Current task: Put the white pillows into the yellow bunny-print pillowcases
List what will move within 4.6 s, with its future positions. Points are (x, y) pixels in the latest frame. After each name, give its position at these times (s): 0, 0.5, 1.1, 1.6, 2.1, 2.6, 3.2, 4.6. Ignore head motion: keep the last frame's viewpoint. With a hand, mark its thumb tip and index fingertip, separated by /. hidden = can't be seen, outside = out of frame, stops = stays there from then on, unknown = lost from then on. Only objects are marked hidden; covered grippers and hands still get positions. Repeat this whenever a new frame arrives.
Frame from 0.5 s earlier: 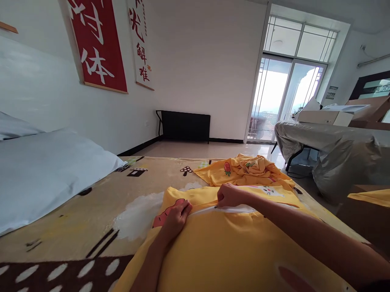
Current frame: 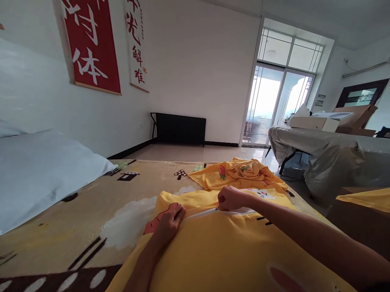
pillow in yellow bunny-print pillowcase: (229, 246) (229, 245) (230, 246) (249, 249) (250, 248) (253, 245) (253, 244) (253, 233)
left hand: (186, 209)/(182, 219) (187, 211)/(182, 218) (185, 210)/(183, 219) (243, 202)/(245, 202) (239, 201)/(241, 205) (240, 199)/(242, 207) (241, 199)/(242, 207) (276, 198)/(278, 203)
right hand: (224, 208)/(223, 211) (234, 207)/(233, 209) (245, 204)/(246, 208) (245, 201)/(243, 203) (247, 205)/(247, 210) (262, 200)/(262, 205) (278, 199)/(275, 203) (282, 201)/(281, 203)

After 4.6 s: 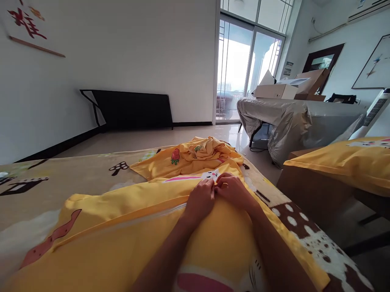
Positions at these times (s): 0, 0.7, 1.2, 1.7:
right hand: (217, 188)/(216, 191) (228, 186)/(231, 189) (233, 187)/(234, 190) (233, 188)/(235, 191)

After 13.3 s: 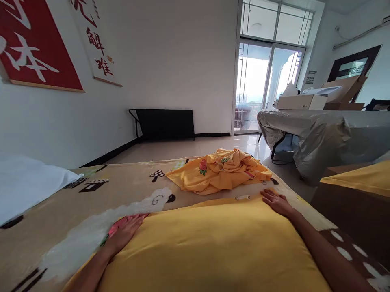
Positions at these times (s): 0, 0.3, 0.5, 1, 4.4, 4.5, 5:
pillow in yellow bunny-print pillowcase: (210, 251) (210, 257) (214, 269) (213, 271) hidden hidden hidden
right hand: (263, 198)/(260, 192) (265, 194)/(263, 189) (237, 204)/(235, 199) (260, 205)/(256, 206) unknown

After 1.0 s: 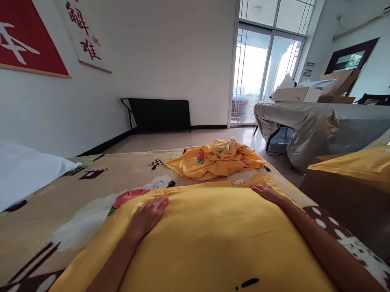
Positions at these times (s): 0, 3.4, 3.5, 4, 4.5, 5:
pillow in yellow bunny-print pillowcase: (210, 239) hidden hidden (359, 208) outside outside
right hand: (252, 187)/(249, 189) outside/(384, 283) unknown

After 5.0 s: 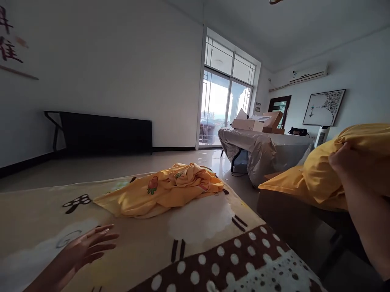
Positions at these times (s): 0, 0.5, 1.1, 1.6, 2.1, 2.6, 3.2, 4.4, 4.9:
pillow in yellow bunny-print pillowcase: (350, 162) (317, 168) hidden hidden hidden hidden hidden hidden hidden
empty yellow bunny-print pillowcase: (186, 177) (186, 177) (185, 185) (171, 188) (137, 254) (109, 264) outside (180, 273) (177, 274)
left hand: (108, 226)/(115, 226) (111, 255)/(116, 255) (112, 266)/(116, 269) (109, 258)/(124, 252) (117, 258)/(123, 250) (57, 253)/(66, 239) (39, 288)/(29, 289) outside outside
right hand: (334, 152)/(344, 145) (257, 153)/(260, 149) (176, 196)/(179, 192) (164, 180)/(160, 171) outside (180, 222)/(177, 228) (144, 282)/(143, 257) (155, 278)/(134, 270) (176, 253)/(173, 259)

